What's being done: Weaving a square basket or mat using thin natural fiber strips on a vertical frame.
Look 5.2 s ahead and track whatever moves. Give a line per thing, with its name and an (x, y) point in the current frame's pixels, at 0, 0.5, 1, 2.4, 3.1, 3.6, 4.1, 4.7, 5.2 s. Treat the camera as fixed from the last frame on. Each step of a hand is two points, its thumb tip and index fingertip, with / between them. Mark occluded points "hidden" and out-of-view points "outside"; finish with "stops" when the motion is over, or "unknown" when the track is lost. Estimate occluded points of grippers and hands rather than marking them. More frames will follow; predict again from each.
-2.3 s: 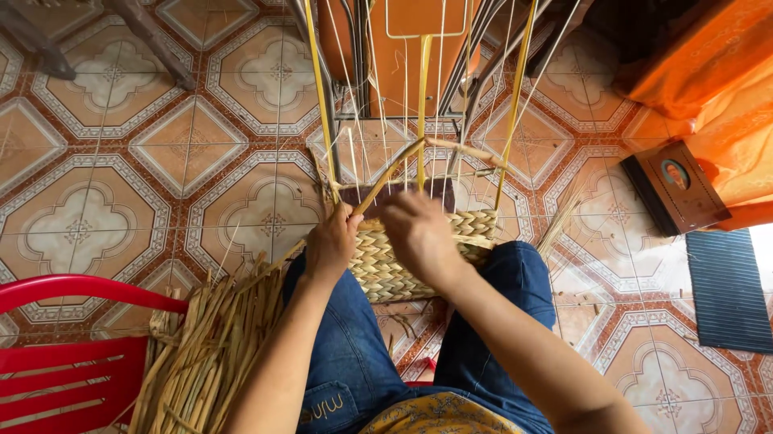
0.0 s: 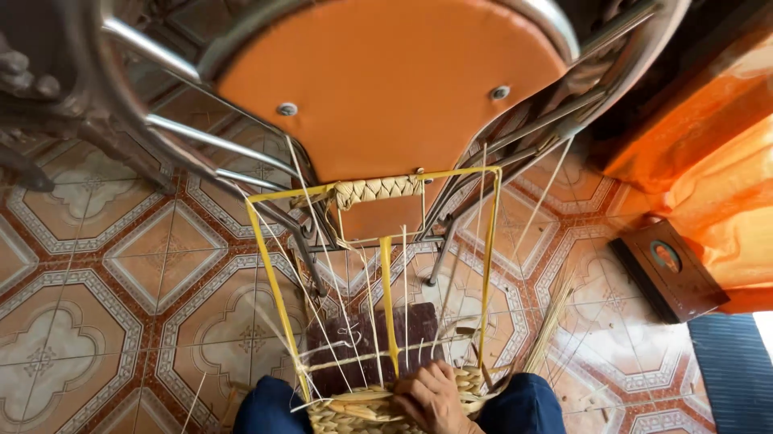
yellow frame with woven fiber panel: (384, 410) (391, 329) (388, 311) (399, 312) (402, 316) (403, 316) (392, 316) stops
long tan fiber strip: (360, 395) (370, 319) (375, 285) (414, 264) (432, 255) (476, 282) (480, 308) (472, 317) (426, 239)
tan fiber strip: hidden hidden hidden (387, 293) (388, 362) (405, 340) (406, 351) (432, 379) hidden
left hand: outside/(415, 433) (389, 383)/(391, 376) (353, 278)/(342, 263) (366, 274)/(359, 272) (361, 288)/(359, 277) (369, 281)/(370, 279) (370, 276)/(371, 272) (362, 283)/(356, 270) (379, 276)/(372, 274)
right hand: (397, 399)/(402, 390) (408, 307)/(406, 296) (386, 303)/(393, 277) (413, 305)/(415, 290) (375, 273)/(370, 260) (415, 286)/(411, 280) (373, 293)/(386, 279) (385, 309)/(400, 305) (397, 285)/(393, 276)

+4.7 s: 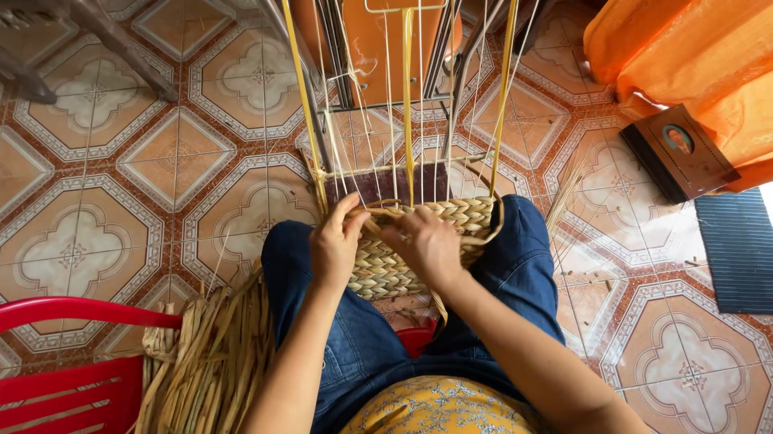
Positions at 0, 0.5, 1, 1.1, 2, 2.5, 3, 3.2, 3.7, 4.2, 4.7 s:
yellow frame with woven fiber panel: (389, 246) (392, 242) (402, 248) (403, 245) (399, 248) (401, 241) (405, 244) (415, 242) stops
long tan fiber strip: (473, 240) (425, 164) (464, 182) (471, 190) (479, 209) (450, 185) (450, 191) (471, 177) (438, 203) (436, 204) (437, 209)
tan fiber strip: (435, 299) hidden hidden hidden hidden hidden hidden hidden (417, 218) (420, 218) hidden
left hand: (361, 210)/(354, 197) (378, 206)/(371, 205) (379, 206)/(379, 202) (382, 206)/(382, 204) (380, 206)/(376, 186) (387, 200)/(382, 200) (386, 209)/(389, 201) (390, 204)/(390, 203) (394, 203)/(398, 200) (383, 202)/(379, 191) (412, 211)/(411, 204)
right hand: (385, 237)/(400, 232) (396, 206)/(391, 197) (434, 178)/(417, 186) (427, 189)/(410, 191) (401, 229)/(407, 213) (409, 211)/(406, 200) (402, 206)/(410, 192) (428, 148)/(428, 146) (456, 198)/(451, 179) (453, 202)/(460, 198) (457, 208)/(461, 201)

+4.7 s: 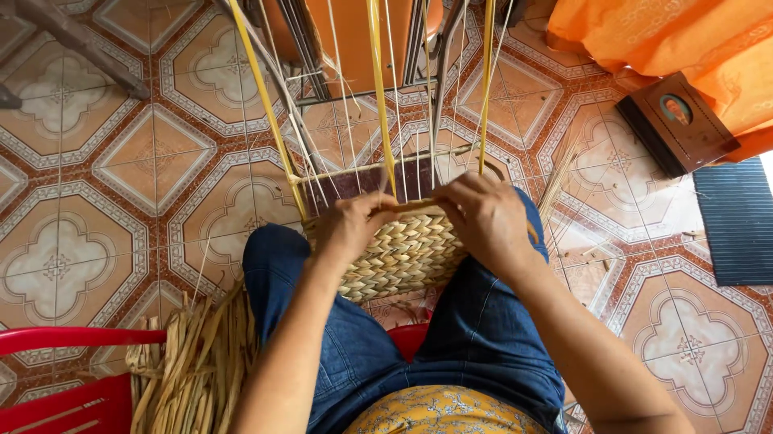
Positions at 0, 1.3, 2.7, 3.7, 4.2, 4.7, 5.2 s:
long tan fiber strip: (417, 206) (409, 219) (493, 197) (458, 177) (442, 194) (441, 200) (467, 159)
tan fiber strip: hidden hidden (514, 206) (426, 234) (456, 243) (430, 224) hidden
left hand: (392, 209)/(390, 201) (383, 197)/(387, 197) (402, 207)/(405, 202) (394, 203)/(392, 197) (403, 200)/(407, 194) (395, 186)/(394, 186) (407, 198)/(400, 199)
right hand: (436, 205)/(440, 197) (418, 175)/(411, 172) (547, 188)/(556, 175) (479, 198)/(465, 199) (454, 203)/(455, 182) (449, 222)/(457, 206) (426, 201)/(428, 194)

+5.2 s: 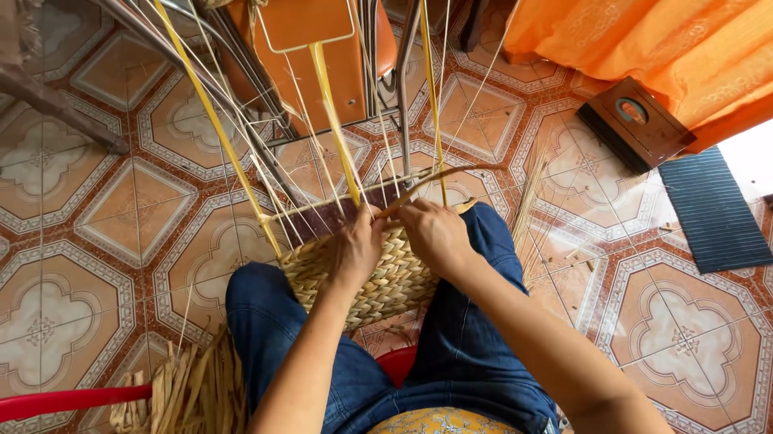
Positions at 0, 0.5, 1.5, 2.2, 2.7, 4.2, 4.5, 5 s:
long tan fiber strip: (435, 176) (459, 210) (411, 226) (431, 169) (430, 184) (455, 213) (431, 206) (423, 216)
tan fiber strip: hidden hidden hidden (493, 246) (427, 248) (407, 237) (440, 264) (437, 264)
left hand: (381, 219)/(375, 220) (384, 213)/(384, 213) (394, 218)/(395, 218) (388, 212)/(384, 214) (390, 210)/(389, 211) (388, 206)/(387, 205) (397, 215)/(399, 216) (402, 210)/(408, 212)
right hand: (397, 221)/(399, 214) (406, 223)/(407, 207) (429, 234)/(431, 227) (414, 216)/(407, 206) (454, 198)/(447, 198) (415, 225)/(413, 228) (453, 201)/(458, 164) (427, 218)/(438, 207)

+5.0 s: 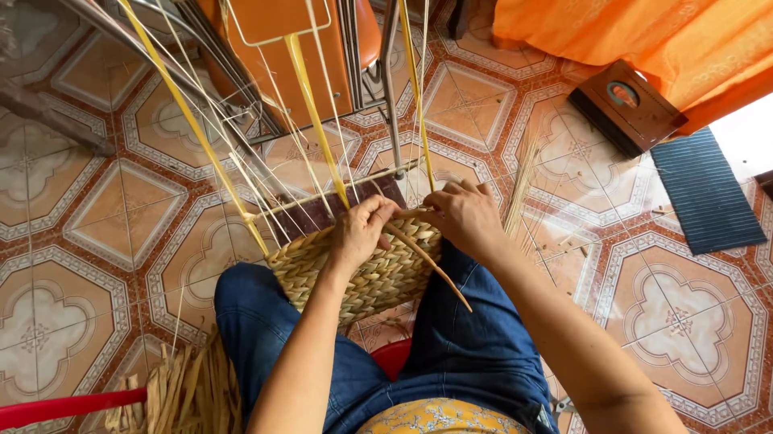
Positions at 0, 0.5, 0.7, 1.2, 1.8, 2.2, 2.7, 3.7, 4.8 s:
yellow frame with woven fiber panel: (378, 260) (385, 259) (377, 266) (383, 269) (378, 262) (346, 259) (349, 263) (348, 259) (355, 259)
long tan fiber strip: (413, 213) (418, 213) (423, 215) (486, 217) (425, 221) (419, 216) (423, 183) (427, 199) (440, 211)
tan fiber strip: (429, 262) (433, 256) (413, 230) (406, 189) (421, 206) (419, 206) (428, 219) (446, 242) (431, 197)
left hand: (392, 209)/(398, 210) (385, 219)/(378, 211) (395, 211)/(398, 209) (395, 209)/(395, 211) (402, 199)/(404, 200) (401, 210)/(390, 186) (406, 205)/(401, 203) (409, 199)/(413, 197) (426, 210)/(417, 193)
right hand: (417, 216)/(428, 204) (420, 233)/(432, 225) (422, 238)/(427, 232) (411, 201)/(412, 195) (438, 208)/(448, 204) (442, 219)/(446, 210) (425, 205)/(421, 193) (448, 191)/(443, 181) (439, 192)/(443, 186)

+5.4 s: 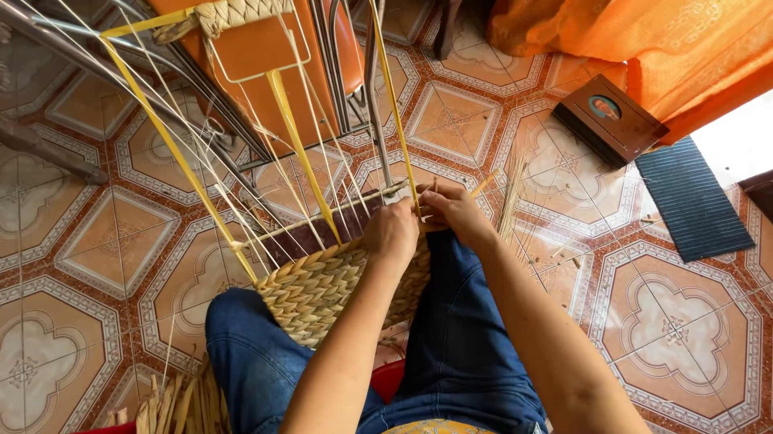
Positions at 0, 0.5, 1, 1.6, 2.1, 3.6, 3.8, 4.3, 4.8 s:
pale dried fiber strip: hidden hidden hidden (162, 386) (182, 293) (507, 212) (501, 212) (494, 202) (503, 225)
left hand: (412, 212)/(411, 207) (394, 225)/(392, 212) (401, 279)/(401, 257) (193, 389)/(170, 386) (185, 347)/(200, 329) (410, 207)/(409, 203) (409, 207)/(409, 203) (415, 206)/(418, 207) (427, 221)/(426, 202)
right hand: (430, 193)/(421, 192) (450, 188)/(438, 186) (430, 211)/(428, 201) (426, 210)/(423, 203) (433, 211)/(431, 200) (442, 204)/(441, 196) (436, 203)/(432, 196) (433, 203)/(428, 189) (426, 222)/(432, 217)

